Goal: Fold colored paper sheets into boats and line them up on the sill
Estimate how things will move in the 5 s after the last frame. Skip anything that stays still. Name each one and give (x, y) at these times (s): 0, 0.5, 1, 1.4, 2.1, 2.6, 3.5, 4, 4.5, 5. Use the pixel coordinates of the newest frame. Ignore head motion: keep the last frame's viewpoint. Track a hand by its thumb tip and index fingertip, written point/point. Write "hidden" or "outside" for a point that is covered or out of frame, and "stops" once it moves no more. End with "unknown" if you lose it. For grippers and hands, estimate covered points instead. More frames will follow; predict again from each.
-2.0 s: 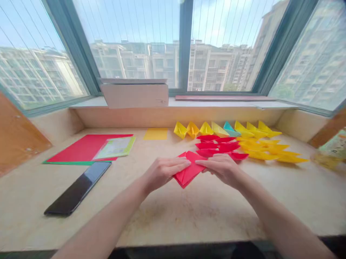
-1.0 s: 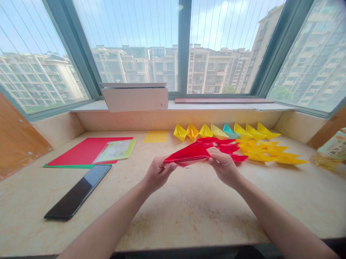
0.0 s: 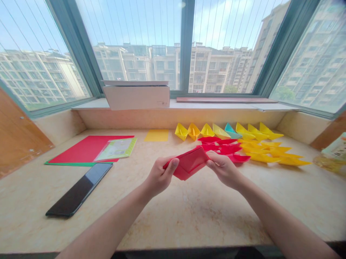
folded red paper: (189, 163) (193, 164) (193, 165) (194, 171) (189, 163) (190, 160) (194, 164) (198, 163) (191, 153) (189, 151)
left hand: (179, 159)/(184, 172) (181, 152)/(188, 159) (183, 153)/(188, 159) (189, 164)/(194, 158) (191, 163)/(191, 159) (186, 165)/(196, 156) (191, 169)/(199, 161) (194, 171)/(202, 162) (182, 158)/(190, 152) (179, 155)/(186, 149)
right hand: (207, 162)/(205, 169) (211, 156)/(210, 158) (212, 171)/(205, 159) (213, 172)/(202, 162) (198, 173)/(193, 173) (202, 164)/(198, 169) (198, 167)/(196, 173) (197, 165)/(199, 166) (208, 155)/(202, 152) (210, 156)/(208, 150)

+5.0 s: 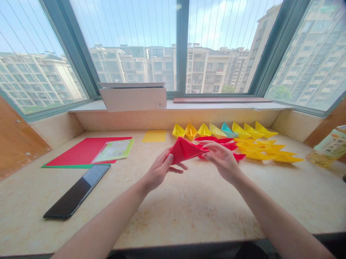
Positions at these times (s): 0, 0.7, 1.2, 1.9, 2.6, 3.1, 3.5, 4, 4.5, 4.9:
folded red paper: (185, 150) (183, 151) (184, 152) (184, 153) (185, 155) (187, 163) (188, 166) (192, 164) (195, 164) (201, 155)
left hand: (174, 155)/(182, 149) (173, 156)/(178, 148) (174, 158)/(180, 150) (175, 161)/(180, 150) (183, 162)/(181, 160) (189, 169)/(187, 167) (187, 169)/(187, 169) (185, 161)/(189, 169) (190, 165)/(192, 167) (185, 162)/(188, 177)
right hand: (205, 155)/(203, 150) (206, 159)/(202, 151) (209, 154)/(207, 157) (208, 154)/(209, 157) (204, 156)/(205, 144) (198, 163)/(199, 165) (193, 168)/(203, 174) (199, 167)/(204, 178) (196, 167)/(198, 177) (204, 159)/(205, 171)

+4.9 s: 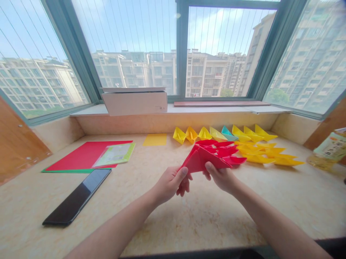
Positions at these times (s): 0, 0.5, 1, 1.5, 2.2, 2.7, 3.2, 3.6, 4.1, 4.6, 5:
folded red paper: (202, 159) (206, 157) (207, 158) (207, 159) (202, 164) (196, 158) (189, 162) (181, 169) (190, 166) (189, 170) (191, 166)
left hand: (187, 166)/(190, 181) (190, 167)/(192, 181) (192, 169)/(197, 179) (187, 170)/(190, 183) (190, 169)/(192, 185) (189, 164)/(189, 161) (192, 173)/(189, 156) (198, 187)/(195, 179) (196, 179)/(195, 161) (185, 173)/(189, 155) (188, 176)/(191, 153)
right hand: (205, 163)/(206, 175) (204, 163)/(199, 170) (205, 163)/(200, 170) (205, 163)/(199, 172) (198, 169)/(199, 182) (198, 164)/(197, 171) (188, 174)/(185, 156) (184, 185)/(186, 155) (194, 175)/(186, 162) (193, 176)/(189, 154) (203, 165)/(195, 158)

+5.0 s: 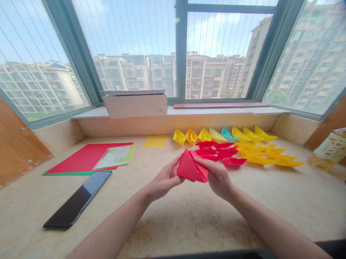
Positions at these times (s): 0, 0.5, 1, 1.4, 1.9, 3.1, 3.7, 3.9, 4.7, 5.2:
folded red paper: (191, 168) (188, 164) (190, 164) (191, 160) (192, 162) (195, 157) (194, 160) (194, 160) (190, 173) (190, 181)
left hand: (189, 178)/(191, 154) (194, 177)/(187, 156) (194, 175)/(185, 160) (195, 174)/(194, 170) (196, 174)/(197, 178) (190, 168)/(188, 176) (190, 169)/(188, 182) (191, 170)/(188, 182) (192, 175)/(185, 155) (192, 175)/(191, 170)
right hand: (203, 167)/(195, 159) (202, 167)/(192, 158) (193, 166)/(190, 159) (195, 163)/(195, 162) (197, 163)/(202, 179) (200, 160)/(196, 178) (200, 162)/(198, 183) (198, 163)/(198, 182) (193, 174)/(203, 186) (192, 182)/(198, 187)

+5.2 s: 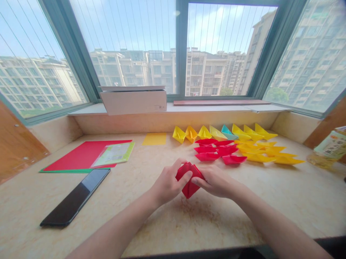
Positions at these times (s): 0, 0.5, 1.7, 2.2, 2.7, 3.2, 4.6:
folded red paper: (190, 179) (189, 175) (190, 174) (192, 178) (192, 177) (192, 174) (193, 167)
left hand: (191, 173)/(190, 168) (188, 164)/(187, 164) (185, 165)/(186, 160) (191, 176)/(191, 169) (188, 177)/(189, 166) (188, 182)/(182, 166) (192, 178)/(178, 173)
right hand: (191, 180)/(198, 184) (194, 165)/(198, 182) (199, 169)/(194, 173) (194, 174)/(193, 173) (198, 176)/(196, 170) (203, 175)/(196, 164) (213, 157)/(201, 153)

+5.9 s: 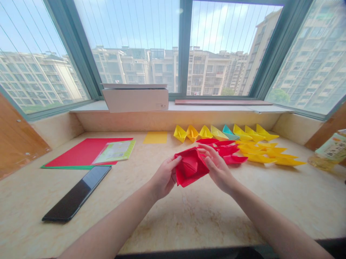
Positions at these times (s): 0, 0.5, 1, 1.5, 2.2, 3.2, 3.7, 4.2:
folded red paper: (191, 166) (198, 157) (194, 162) (196, 166) (196, 159) (188, 163) (189, 166) (193, 165)
left hand: (185, 157)/(190, 156) (190, 169)/(193, 151) (193, 172)/(191, 159) (194, 173)/(198, 154) (188, 164)/(191, 153) (194, 170)/(189, 158) (175, 154)/(191, 155) (188, 165)/(197, 159)
right hand: (203, 158)/(198, 147) (206, 152)/(199, 149) (203, 180)/(194, 156) (200, 174)/(193, 152) (196, 167)/(184, 162) (194, 167)/(192, 153) (199, 166)/(193, 149) (200, 160)/(192, 150)

